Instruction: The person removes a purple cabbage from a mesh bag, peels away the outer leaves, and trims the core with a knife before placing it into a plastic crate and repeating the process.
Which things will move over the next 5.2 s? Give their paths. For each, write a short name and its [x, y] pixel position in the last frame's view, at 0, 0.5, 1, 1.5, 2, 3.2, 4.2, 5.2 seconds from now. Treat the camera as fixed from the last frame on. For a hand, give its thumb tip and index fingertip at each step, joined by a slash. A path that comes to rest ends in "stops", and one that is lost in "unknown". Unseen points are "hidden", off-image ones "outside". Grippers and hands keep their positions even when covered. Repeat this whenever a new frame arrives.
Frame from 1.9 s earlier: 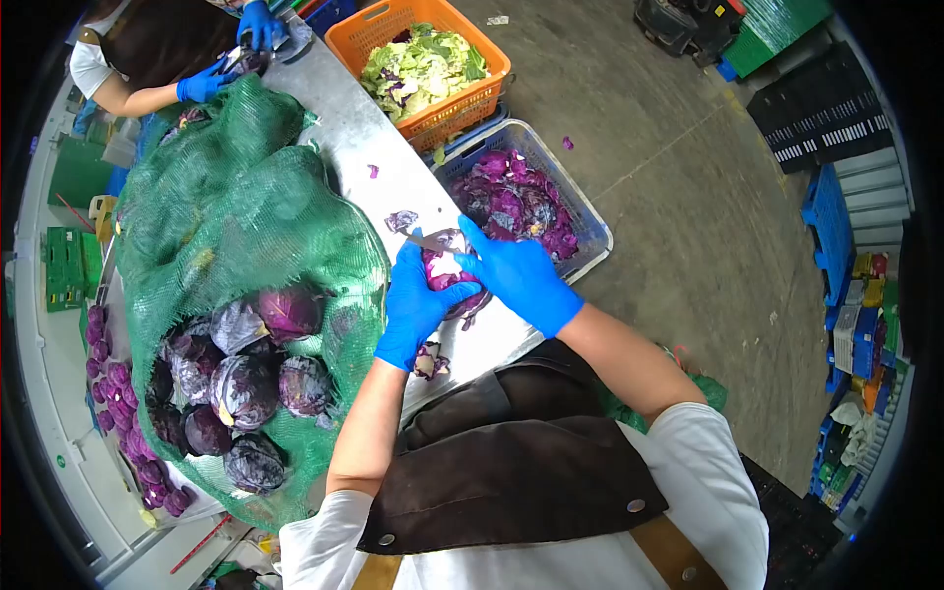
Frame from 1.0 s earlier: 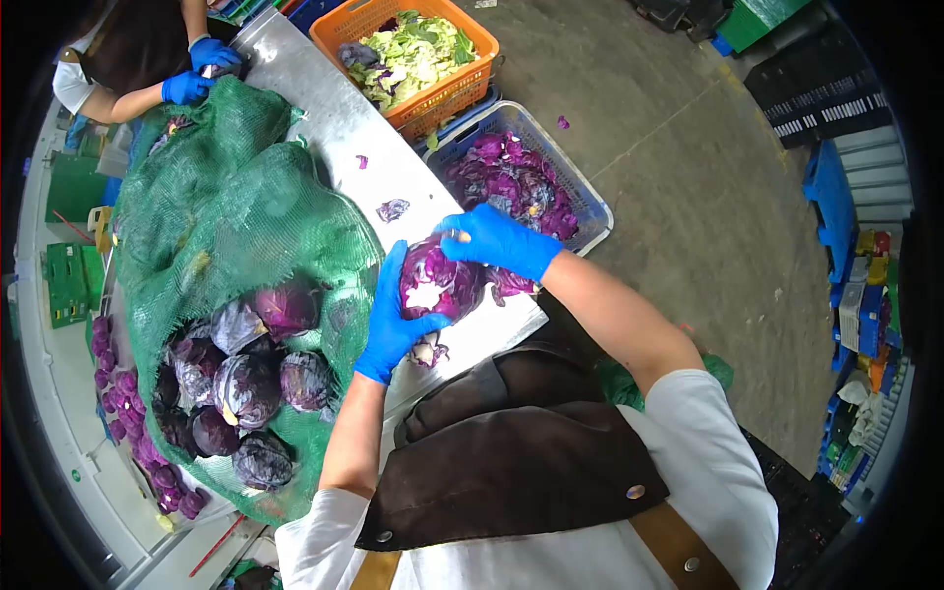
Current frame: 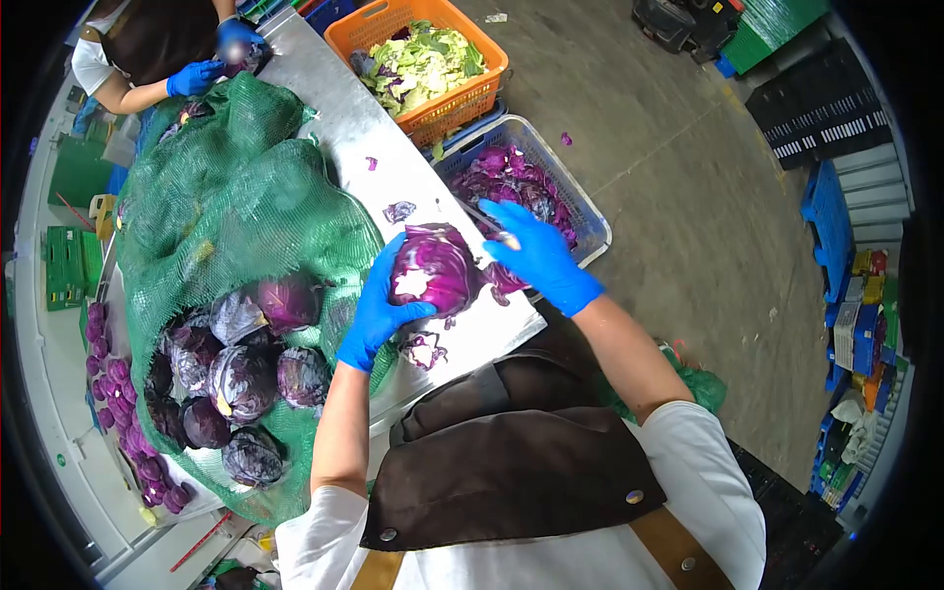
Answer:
small knife: [485, 224] [502, 216] [436, 236] [478, 198] [502, 235] [485, 196] [445, 242] [451, 257]
left hand: [436, 310]/[403, 238] [473, 289]/[412, 229] [469, 285]/[418, 225] [453, 320]/[403, 251] [432, 309]/[390, 252] [427, 331]/[406, 247] [474, 273]/[422, 224] [457, 307]/[401, 250]
right hand: [485, 244]/[488, 209] [509, 237]/[520, 223] [461, 239]/[473, 215] [477, 227]/[504, 198] [513, 249]/[511, 247] [487, 237]/[491, 210] [468, 267]/[474, 231] [447, 284]/[451, 243]

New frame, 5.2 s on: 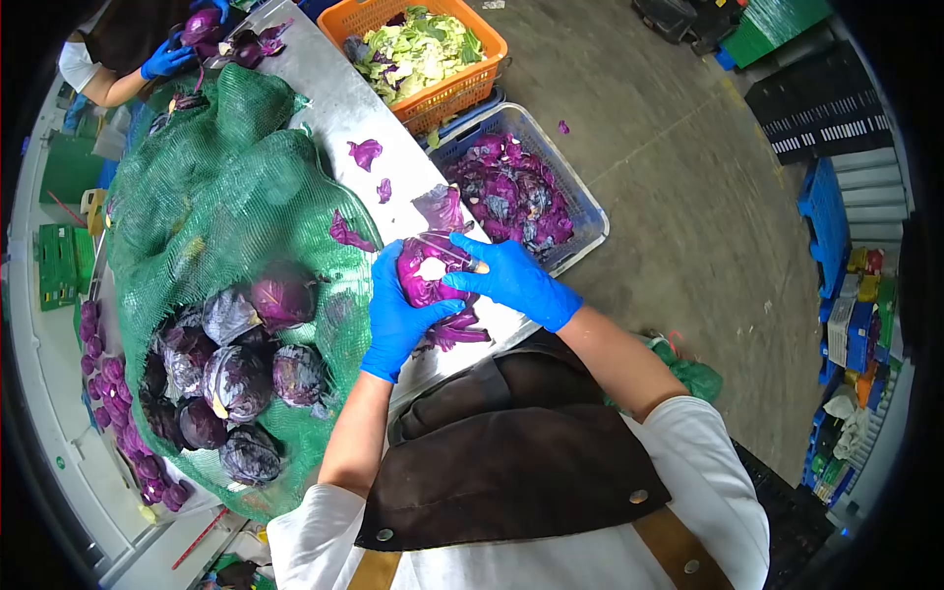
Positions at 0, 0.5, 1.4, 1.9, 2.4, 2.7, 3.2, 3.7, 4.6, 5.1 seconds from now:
purple cabbage: [435, 273] [424, 271] [426, 261] [437, 259] [431, 276] [437, 287] [421, 287] [447, 267] [441, 284] [431, 279]
small knife: [451, 254] [496, 238] [470, 261] [443, 221] [511, 225] [448, 234] [469, 231] [485, 243] [471, 184] [426, 251]
left hand: [458, 305]/[399, 246] [431, 288]/[382, 250] [443, 260]/[388, 246] [471, 281]/[398, 244] [448, 306]/[394, 254] [462, 316]/[396, 259] [434, 314]/[386, 258] [480, 287]/[405, 242] [460, 315]/[399, 258] [456, 303]/[402, 246]
right hand: [449, 283]/[451, 238] [493, 257]/[504, 260] [481, 280]/[474, 302] [456, 252]/[463, 225] [510, 268]/[514, 259] [451, 269]/[459, 264] [465, 248]/[467, 223] [477, 257]/[491, 230] [473, 218]/[480, 219] [449, 277]/[452, 250]

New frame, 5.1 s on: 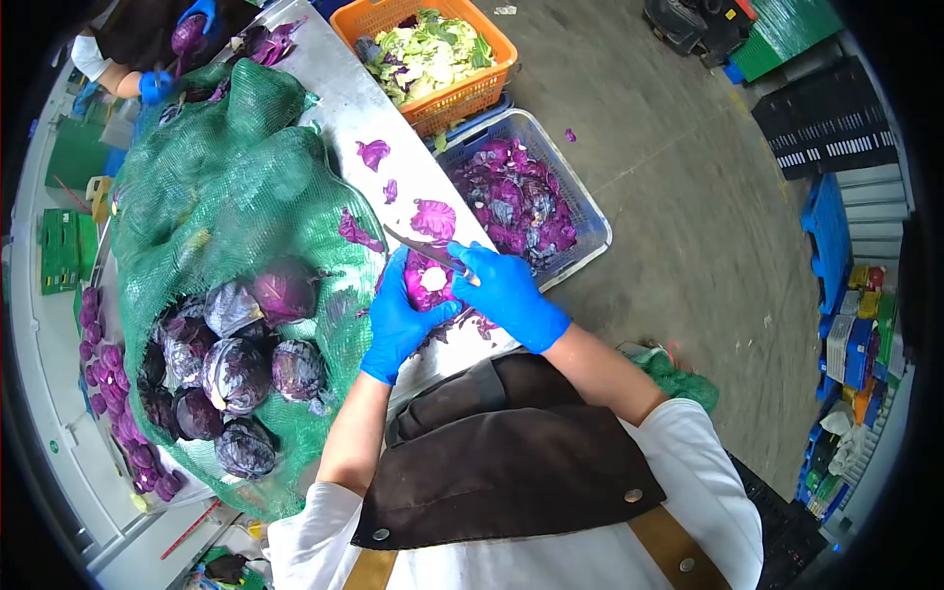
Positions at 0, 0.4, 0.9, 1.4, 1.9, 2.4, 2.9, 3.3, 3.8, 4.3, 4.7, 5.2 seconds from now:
purple cabbage: [434, 280] [435, 282] [433, 278] [436, 288] [434, 283] [427, 287] [398, 293] [419, 273] [402, 267] [420, 276] [415, 292] [434, 283]
small knife: [429, 252] [481, 224] [466, 256] [448, 245] [459, 252] [455, 239] [470, 241] [469, 249] [487, 206] [442, 257] [489, 202] [444, 244]
left hand: [457, 305]/[406, 246] [454, 306]/[400, 253] [449, 303]/[403, 242] [448, 319]/[395, 255] [460, 312]/[400, 252] [451, 316]/[394, 261] [398, 305]/[371, 271] [418, 271]/[396, 249] [359, 252]/[390, 242] [381, 268]/[405, 254] [388, 310]/[386, 263] [449, 322]/[398, 268]
right hand: [451, 279]/[455, 253] [467, 269]/[488, 225] [459, 277]/[466, 244] [445, 290]/[460, 244] [489, 275]/[487, 252] [437, 272]/[451, 261] [474, 259]/[485, 240] [453, 275]/[462, 244] [493, 248]/[507, 215] [444, 288]/[450, 247] [504, 232]/[505, 203] [445, 285]/[447, 245]

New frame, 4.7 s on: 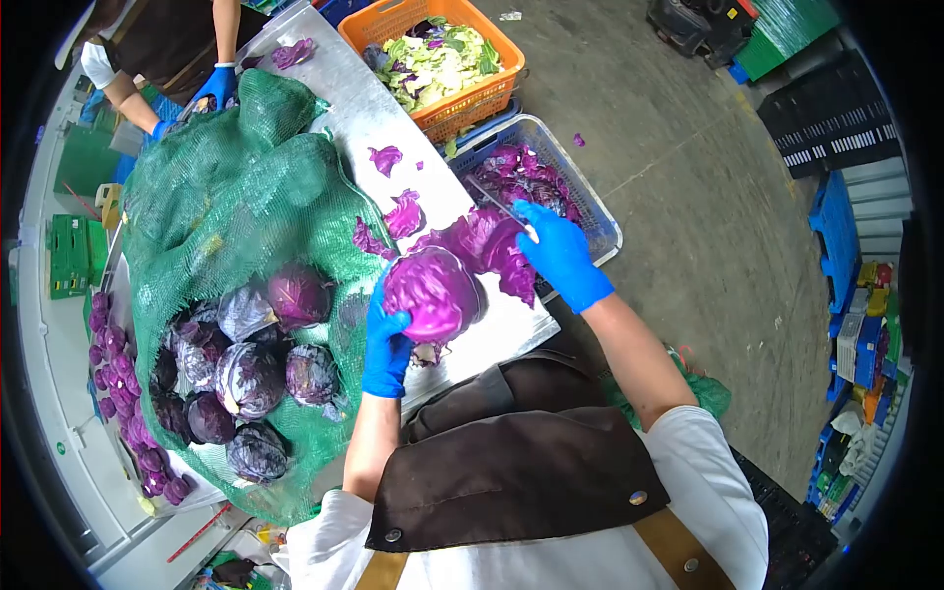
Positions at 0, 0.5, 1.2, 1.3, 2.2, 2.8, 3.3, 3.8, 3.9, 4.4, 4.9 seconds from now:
purple cabbage: [431, 295] [448, 287] [437, 295] [431, 293] [414, 286] [406, 296] [410, 296] [403, 315] [409, 318] [360, 365] [189, 498]
small knife: [501, 206] [459, 248] [549, 196] [522, 207] [460, 254] [496, 200] [508, 255] [452, 248] [453, 237] [449, 224] [509, 209]
left hand: [404, 313]/[401, 267] [464, 325]/[412, 272] [448, 313]/[403, 273] [438, 313]/[395, 271] [372, 303]/[386, 275] [358, 308]/[382, 279] [370, 307]/[396, 271] [458, 332]/[422, 290] [456, 322]/[405, 283] [401, 356]/[353, 333] [190, 526]/[176, 497]
right hand: [517, 236]/[518, 207] [460, 288]/[462, 249] [523, 234]/[529, 236] [518, 239]/[532, 231] [469, 284]/[461, 260] [501, 240]/[513, 227] [498, 271]/[497, 250] [467, 316]/[455, 296] [456, 316]/[450, 283] [447, 281]/[447, 270] [486, 214]/[484, 209]

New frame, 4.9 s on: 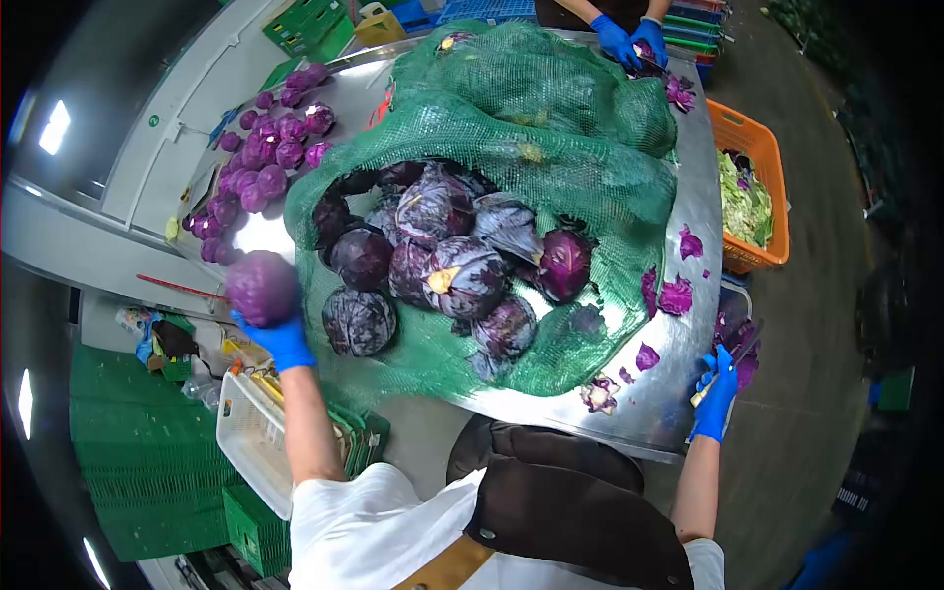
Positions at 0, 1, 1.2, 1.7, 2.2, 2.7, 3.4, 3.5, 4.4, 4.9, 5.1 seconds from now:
purple cabbage: [468, 276] [469, 278] [494, 283] [651, 371] [676, 381] [678, 384] [673, 393] [677, 391] [659, 380] [650, 377] [650, 377]
small knife: [730, 361] [528, 278] [546, 294] [690, 381] [693, 418] hidden hidden hidden [685, 350] [721, 366] [733, 371]
left hand: [232, 308]/[248, 273] [457, 321]/[428, 256] [497, 335]/[454, 273] [656, 401]/[660, 334] [678, 412]/[696, 352] [685, 420]/[702, 356] [672, 431]/[690, 369] [675, 429]/[690, 362] [663, 413]/[670, 341] [657, 412]/[653, 347] [659, 403]/[653, 342]
right hand: [718, 351]/[715, 345] [505, 322]/[537, 273] [516, 322]/[543, 273] [676, 393]/[663, 397] [688, 424]/[691, 424] [681, 414]/[684, 413] [691, 420]/[710, 380] [701, 421]/[726, 383] [679, 378]/[688, 366] [666, 392]/[690, 364] [711, 395]/[723, 389]

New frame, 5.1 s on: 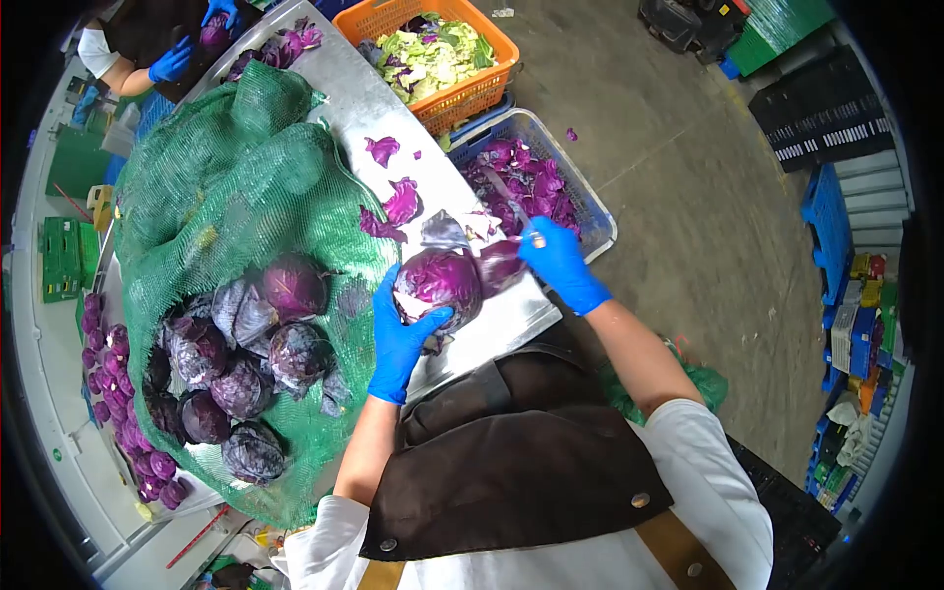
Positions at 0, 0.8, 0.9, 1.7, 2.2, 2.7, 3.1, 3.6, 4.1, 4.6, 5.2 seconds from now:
purple cabbage: [438, 291] [457, 269] [456, 277] [447, 272] [439, 281] [436, 277] [444, 284] [424, 289] [432, 287] [420, 280] [445, 269]
small knife: [512, 205] [479, 228] [481, 224] hidden hidden [474, 243] [459, 253] [481, 257] [491, 197] [464, 240] hidden
left hand: [453, 312]/[402, 268] [480, 299]/[421, 237] [478, 312]/[425, 245] [477, 300]/[416, 246] [461, 308]/[397, 251] [459, 306]/[393, 246] [463, 318]/[401, 250] [440, 303]/[383, 263] [444, 311]/[397, 243] [476, 293]/[392, 242] [480, 274]/[421, 232]
right hand: [511, 246]/[522, 227] [471, 237]/[477, 233] [488, 227]/[497, 231] [452, 247]/[455, 230] [477, 235]/[483, 196] [459, 266]/[469, 255] [451, 268]/[453, 255] [462, 267]/[471, 254] [486, 223]/[495, 195] [468, 283]/[490, 235] [452, 234]/[468, 228]

